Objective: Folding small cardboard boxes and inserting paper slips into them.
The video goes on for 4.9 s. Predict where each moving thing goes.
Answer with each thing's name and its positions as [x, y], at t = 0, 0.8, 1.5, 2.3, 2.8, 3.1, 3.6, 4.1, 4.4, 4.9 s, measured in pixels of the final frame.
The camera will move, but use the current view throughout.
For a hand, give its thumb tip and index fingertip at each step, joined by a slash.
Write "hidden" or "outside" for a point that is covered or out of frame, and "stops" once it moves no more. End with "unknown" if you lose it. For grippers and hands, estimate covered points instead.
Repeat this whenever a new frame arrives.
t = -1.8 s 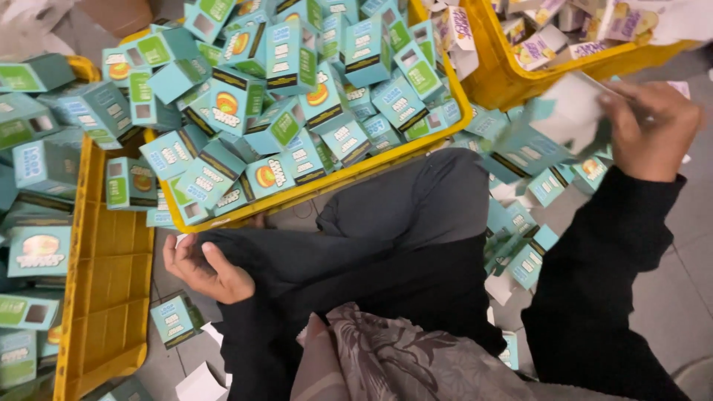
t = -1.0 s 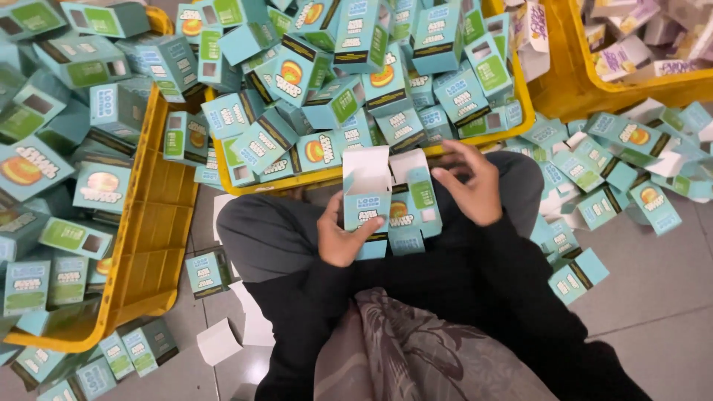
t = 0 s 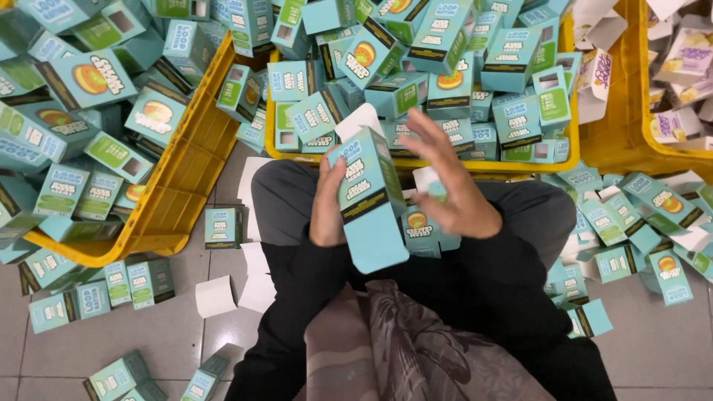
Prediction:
teal cream crackers box: [369, 189] [395, 213] [397, 203] [399, 213] [397, 220] [405, 221] [403, 222] [402, 223] [399, 226] [436, 205]
left hand: [345, 159]/[346, 142] [395, 212]/[381, 175] [419, 232]/[362, 159] [434, 240]/[375, 155] [428, 235]/[377, 162] [410, 218]/[382, 172] [409, 210]/[392, 179] [408, 211]/[390, 192] [395, 216]/[376, 177] [240, 279]/[195, 277]
right hand: [414, 189]/[395, 135] [404, 196]/[410, 178] [420, 192]/[411, 166] [415, 181]/[404, 175] [397, 211]/[398, 189] [410, 197]/[421, 167] [407, 196]/[423, 193] [407, 194]/[425, 194] [398, 208]/[405, 161] [451, 170]/[440, 151]

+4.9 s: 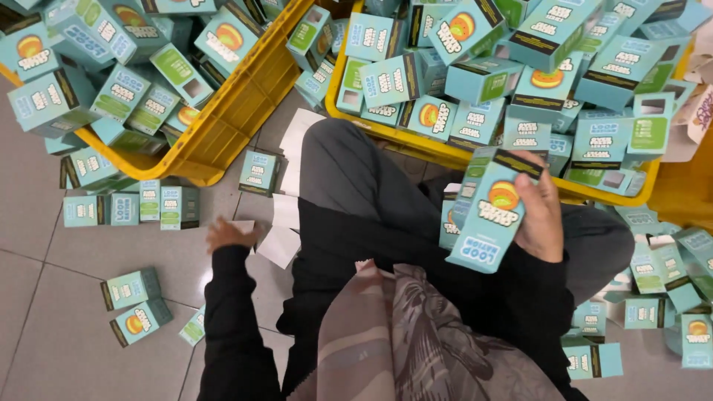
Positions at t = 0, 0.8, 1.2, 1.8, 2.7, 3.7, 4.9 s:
teal cream crackers box: [494, 208] [477, 189] [470, 165] [477, 169] [453, 149] [459, 171] [439, 163]
white folded paper slip: [243, 232] [421, 239] [493, 226] [471, 211] [495, 189] [572, 197] hidden
left hand: [261, 229]/[219, 216] [413, 279]/[411, 209] [464, 264]/[479, 191] [434, 221]/[458, 201] [452, 217]/[454, 176] [447, 190]/[426, 178] [428, 169]/[409, 158]
right hand: [523, 176]/[514, 153] [503, 149]/[459, 173] [532, 151]/[474, 154] [468, 190]/[476, 169] [473, 204]/[487, 188] [533, 215]/[557, 196] [482, 176]/[459, 175]

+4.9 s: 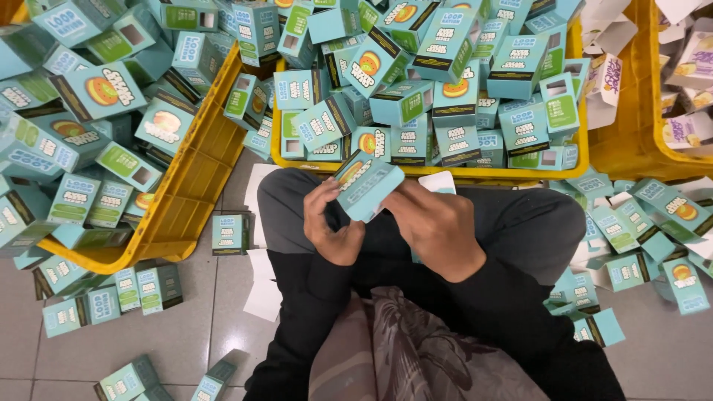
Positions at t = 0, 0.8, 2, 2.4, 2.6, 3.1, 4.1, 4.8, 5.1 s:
teal cream crackers box: [367, 186] [351, 186] [354, 183] [372, 194] [379, 203] [369, 215] [368, 223] [374, 216] [369, 214]
white folded paper slip: hidden [352, 206] hidden [378, 192] hidden hidden hidden hidden hidden
left hand: [359, 194]/[338, 189] [355, 190]/[337, 201] [357, 192]/[340, 181] [383, 224]/[358, 175] [383, 225]/[354, 176] [396, 240]/[352, 190] [396, 247]/[352, 195] [396, 235]/[328, 179] [390, 235]/[348, 187]
right hand: [392, 191]/[374, 195] [370, 176]/[363, 181] [365, 197]/[352, 188] [382, 204]/[373, 168] [386, 199]/[381, 179] [372, 212]/[377, 195] [381, 217]/[391, 209] [411, 176]/[422, 199] [397, 202]/[384, 177]

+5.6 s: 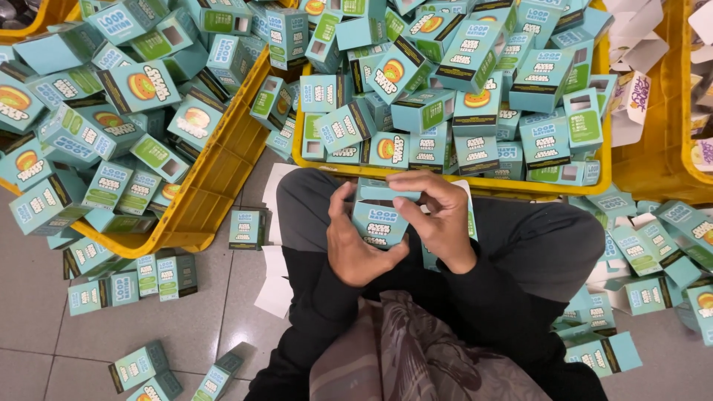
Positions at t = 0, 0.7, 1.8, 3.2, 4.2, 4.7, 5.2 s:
teal cream crackers box: [381, 214] [375, 213] [371, 210] [373, 210] [380, 211] [374, 208] [401, 223]
left hand: [404, 237]/[347, 184] [401, 232]/[340, 179] [395, 228]/[349, 179] [381, 228]/[348, 176] [405, 230]/[356, 176] [398, 229]/[345, 173] [429, 247]/[390, 195]
right hand: [393, 197]/[388, 183] [391, 203]/[380, 187] [391, 194]/[391, 183] [406, 193]/[393, 194] [386, 208]/[372, 196] [388, 208]/[390, 194] [416, 219]/[411, 206]

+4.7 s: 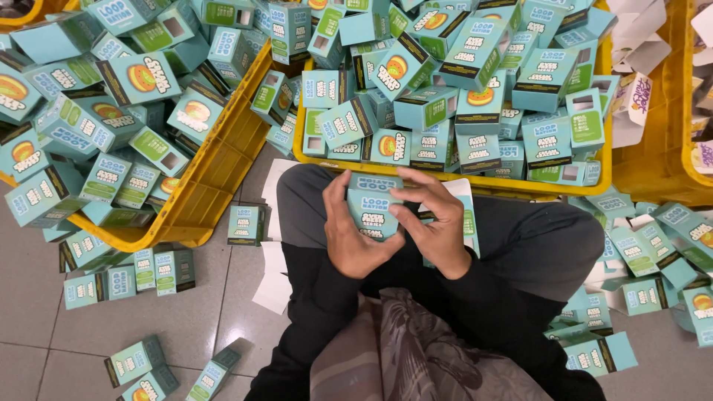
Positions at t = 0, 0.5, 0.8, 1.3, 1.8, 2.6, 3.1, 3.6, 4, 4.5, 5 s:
teal cream crackers box: [374, 205] [402, 221] [434, 233] [329, 169] [1, 184] [141, 212] stops
teal cream crackers box: [465, 221] [465, 221] [465, 221] [465, 221] [434, 249] [441, 246] [455, 238] [471, 231] [480, 222] [493, 231] [483, 244]
left hand: [398, 226]/[346, 169] [429, 245]/[390, 192] [433, 245]/[414, 202] [333, 194]/[310, 170] [27, 191]/outside [124, 215]/[60, 226] [375, 200]/[368, 189] [440, 247]/[452, 233] [449, 220]/[442, 215] [462, 221]/[440, 177] [447, 208]/[432, 184]
right hand: [389, 206]/[391, 191] [417, 217]/[412, 203] [455, 221]/[447, 209] [457, 223]/[459, 199] [484, 221]/[484, 210] [482, 214]/[484, 202] [455, 209]/[476, 189] [474, 194]/[493, 175] [489, 198]/[469, 166] [469, 206]/[472, 165] [469, 195]/[466, 175]

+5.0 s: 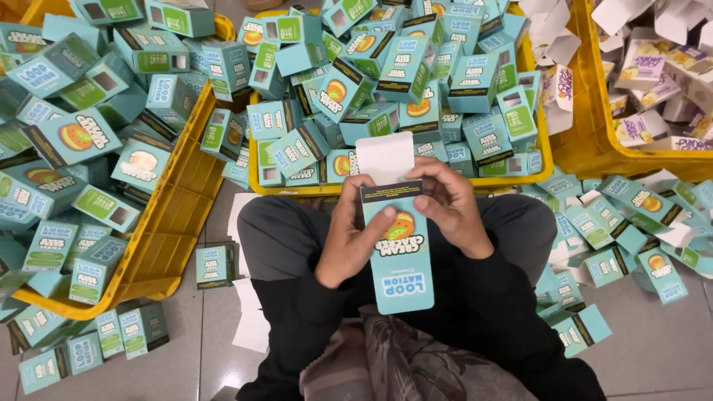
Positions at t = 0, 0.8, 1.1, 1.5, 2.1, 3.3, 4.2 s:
teal cream crackers box: [397, 236] [395, 212] [396, 216] [391, 219] [390, 222] [402, 248] [389, 198]
left hand: [395, 213]/[379, 193] [407, 236]/[370, 177] [410, 236]/[370, 182] [412, 238]/[357, 185] [414, 241]/[355, 188] [392, 234]/[367, 186] [228, 294]/[200, 294]
right hand: [414, 198]/[410, 180] [422, 190]/[413, 187] [409, 188]/[406, 178] [390, 205]/[398, 176] [388, 208]/[398, 203] [396, 194]/[398, 185] [388, 226]/[398, 202]

